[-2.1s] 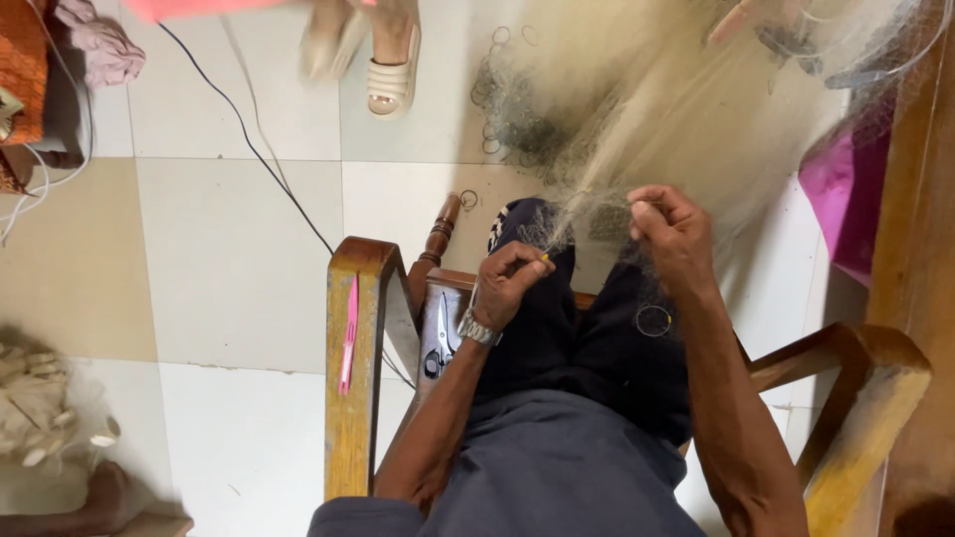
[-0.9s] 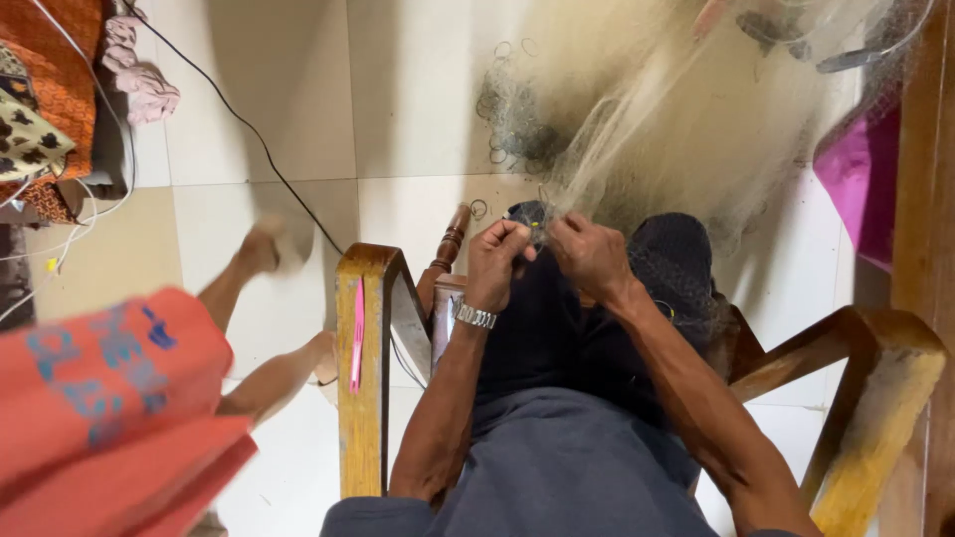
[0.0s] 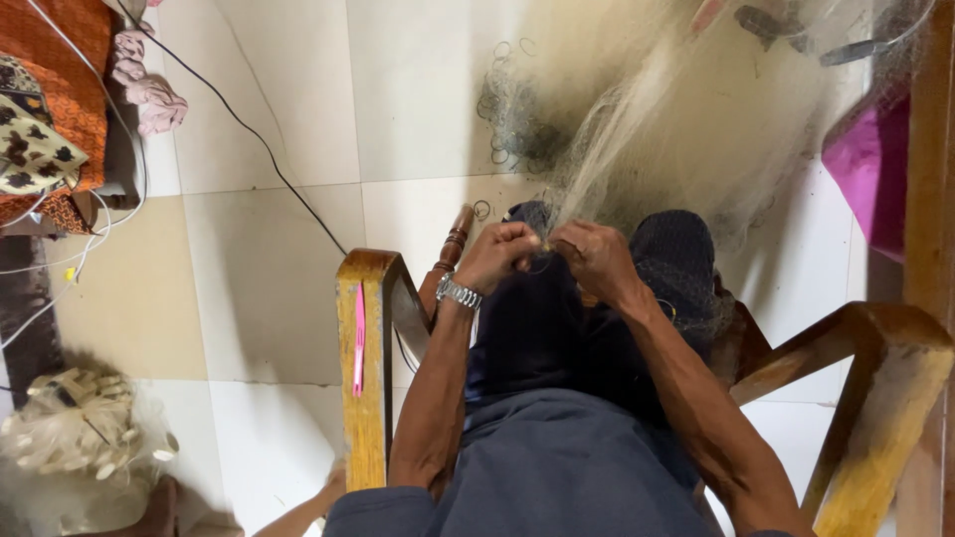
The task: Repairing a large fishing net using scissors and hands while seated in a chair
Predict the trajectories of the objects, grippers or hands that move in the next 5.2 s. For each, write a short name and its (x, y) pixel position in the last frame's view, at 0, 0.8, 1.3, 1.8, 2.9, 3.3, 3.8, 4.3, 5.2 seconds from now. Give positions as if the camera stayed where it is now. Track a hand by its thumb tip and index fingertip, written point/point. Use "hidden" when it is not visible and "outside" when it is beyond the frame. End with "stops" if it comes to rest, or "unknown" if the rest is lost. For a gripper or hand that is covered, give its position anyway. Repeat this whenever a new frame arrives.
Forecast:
left hand: (542, 239)/(539, 247) (523, 234)/(528, 245) (556, 232)/(547, 242) (554, 236)/(555, 249) (532, 251)/(538, 269) (526, 250)/(531, 263) (517, 240)/(527, 255) (518, 241)/(521, 251) (483, 287)/(483, 279)
right hand: (551, 235)/(548, 241) (557, 251)/(548, 251) (567, 256)/(565, 261) (582, 252)/(576, 253) (550, 253)/(545, 248) (551, 247)/(549, 247) (554, 249)/(554, 251) (539, 255)/(532, 248) (610, 329)/(594, 319)

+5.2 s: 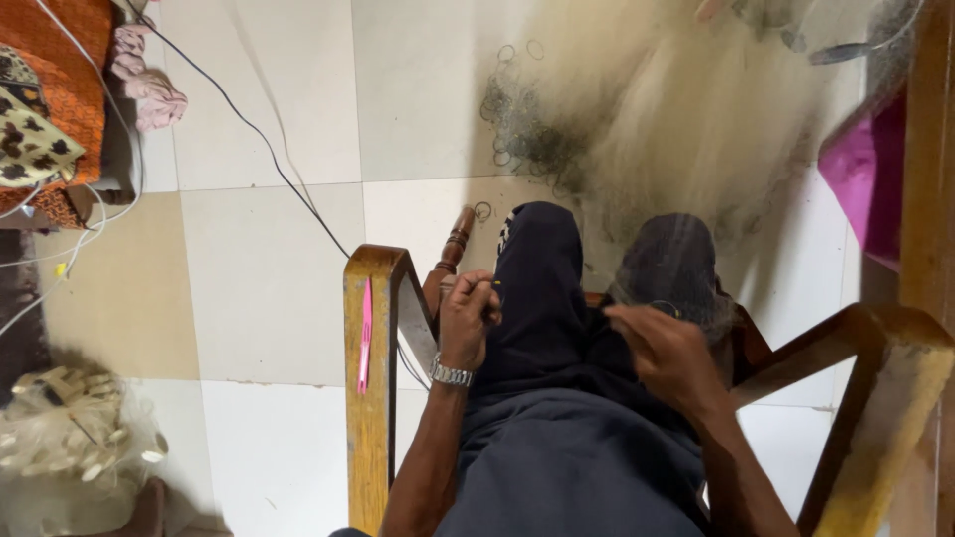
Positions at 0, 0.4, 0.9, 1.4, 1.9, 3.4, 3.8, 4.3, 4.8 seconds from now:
large pale fishing net with rings and floats: (660, 119) (639, 140) (718, 116) (836, 112) (783, 98) (684, 110) (690, 115) (676, 107) (691, 103)
left hand: (491, 284)/(491, 276) (493, 306)/(503, 294) (618, 348)/(639, 346) (727, 392)/(741, 365) (681, 333)/(691, 301) (599, 263)/(601, 252) (628, 262)/(630, 246) (651, 270)/(662, 251) (617, 276)/(630, 266)
right hand: (620, 325)/(604, 315) (712, 368)/(688, 350) (627, 366)/(633, 346) (682, 362)/(701, 330) (644, 326)/(658, 282) (799, 406)/(795, 404) (818, 404)/(816, 402) (824, 403)/(822, 393) (818, 382)/(814, 379)

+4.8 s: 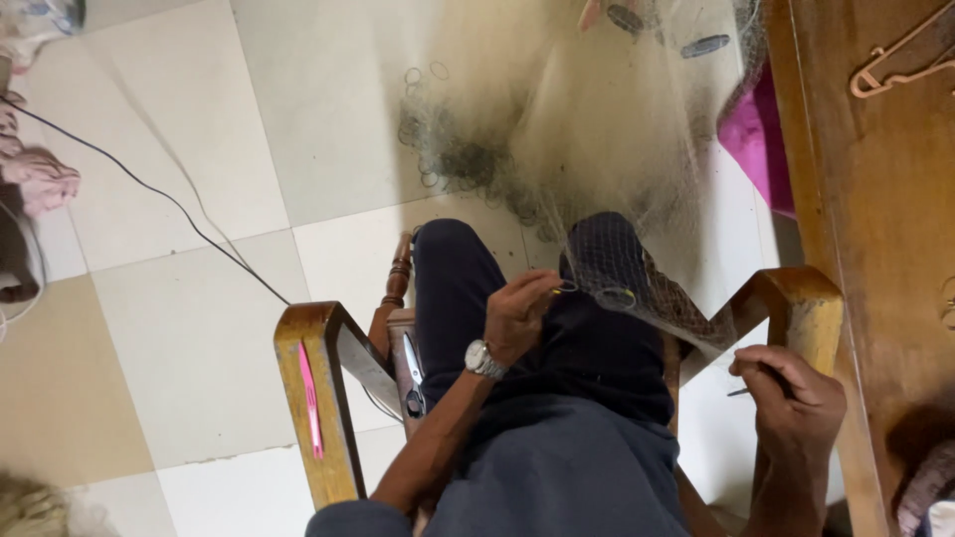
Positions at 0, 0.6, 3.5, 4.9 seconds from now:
large pale fishing net with rings and floats: (582, 119) (639, 114) (572, 109) (559, 120)
left hand: (552, 290)/(560, 279) (589, 361)/(588, 363) (553, 346)/(562, 338) (612, 346)/(621, 345)
right hand: (743, 359)/(739, 357) (781, 337)/(773, 329) (893, 276)/(900, 271) (810, 267)/(798, 243)

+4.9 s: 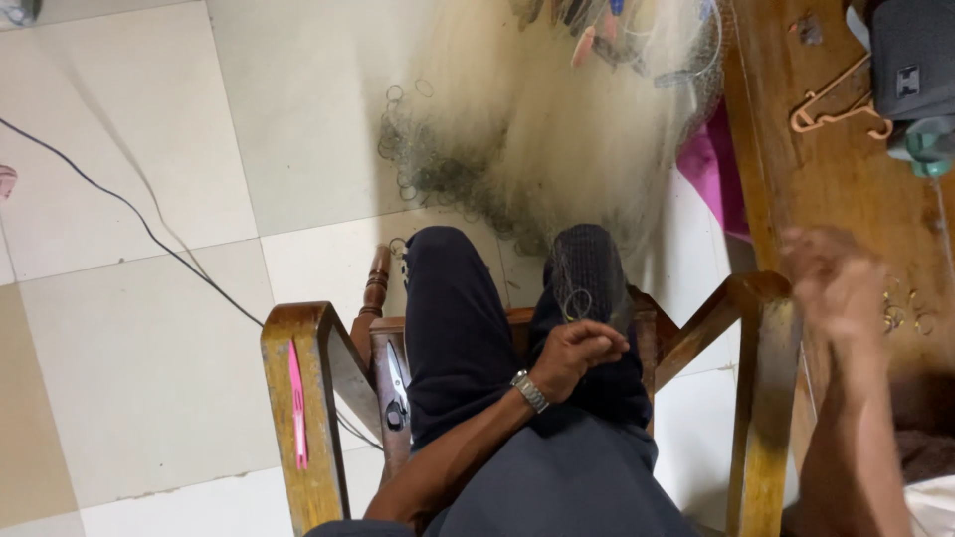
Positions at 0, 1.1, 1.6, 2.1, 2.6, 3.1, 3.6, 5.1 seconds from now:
large pale fishing net with rings and floats: (560, 127) (568, 125) (559, 120) (563, 117) (533, 129) (530, 132) (538, 129) (556, 133)
left hand: (611, 340)/(619, 339) (561, 193)/(593, 186) (150, 90)/(149, 47) (498, 299)/(510, 297) (578, 331)/(581, 319) (561, 331)/(567, 325) (548, 350)/(550, 341) (529, 341)/(525, 340)

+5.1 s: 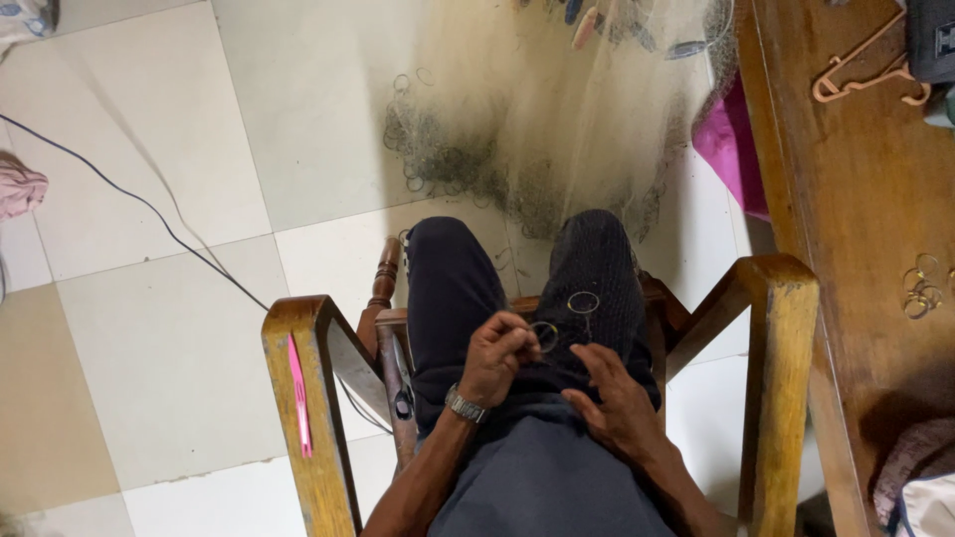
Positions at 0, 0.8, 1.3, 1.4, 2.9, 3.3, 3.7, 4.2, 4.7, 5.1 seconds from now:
large pale fishing net with rings and floats: (552, 119) (550, 111) (576, 113) (577, 115) (582, 109) (594, 83) (594, 100) (579, 105) (585, 103) (574, 107)
left hand: (530, 333)/(526, 332) (544, 266)/(579, 272) (437, 260)/(435, 224) (425, 259)/(420, 221) (433, 279)/(438, 248) unknown
right hand: (567, 395)/(572, 350) (553, 410)/(534, 399) (501, 403)/(483, 386) (497, 407)/(478, 391) (472, 426)/(450, 410) (466, 413)/(451, 397) (460, 418)/(446, 400) (462, 482)/(442, 466) (556, 335)/(570, 287) (589, 244)/(609, 228)

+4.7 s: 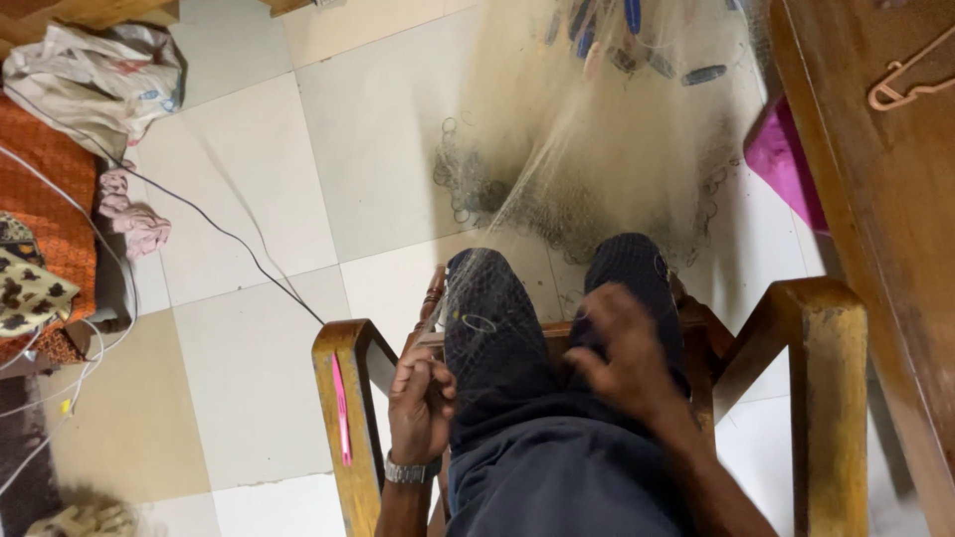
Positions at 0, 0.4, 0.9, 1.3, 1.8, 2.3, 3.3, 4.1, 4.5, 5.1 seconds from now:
large pale fishing net with rings and floats: (589, 137) (581, 141) (574, 145) (568, 158) (565, 160) (573, 152) (577, 155) (578, 115) (599, 126) (627, 137)
left hand: (420, 362)/(425, 356) (375, 374)/(385, 364) (421, 355)/(426, 354) (429, 361)/(431, 354) (443, 359)/(447, 356) (462, 358)/(461, 351) (485, 363)/(492, 373) (454, 354)/(461, 377) (467, 371)/(463, 378) (523, 377)/(524, 368)
right hand: (570, 359)/(581, 312) (614, 269)/(634, 253) (761, 326)/(751, 326) (691, 354)/(686, 348) (685, 327)/(686, 321) (671, 337)/(670, 330) (700, 372)/(698, 358) (600, 333)/(599, 315) (533, 369)/(519, 350) (563, 400)/(550, 395)

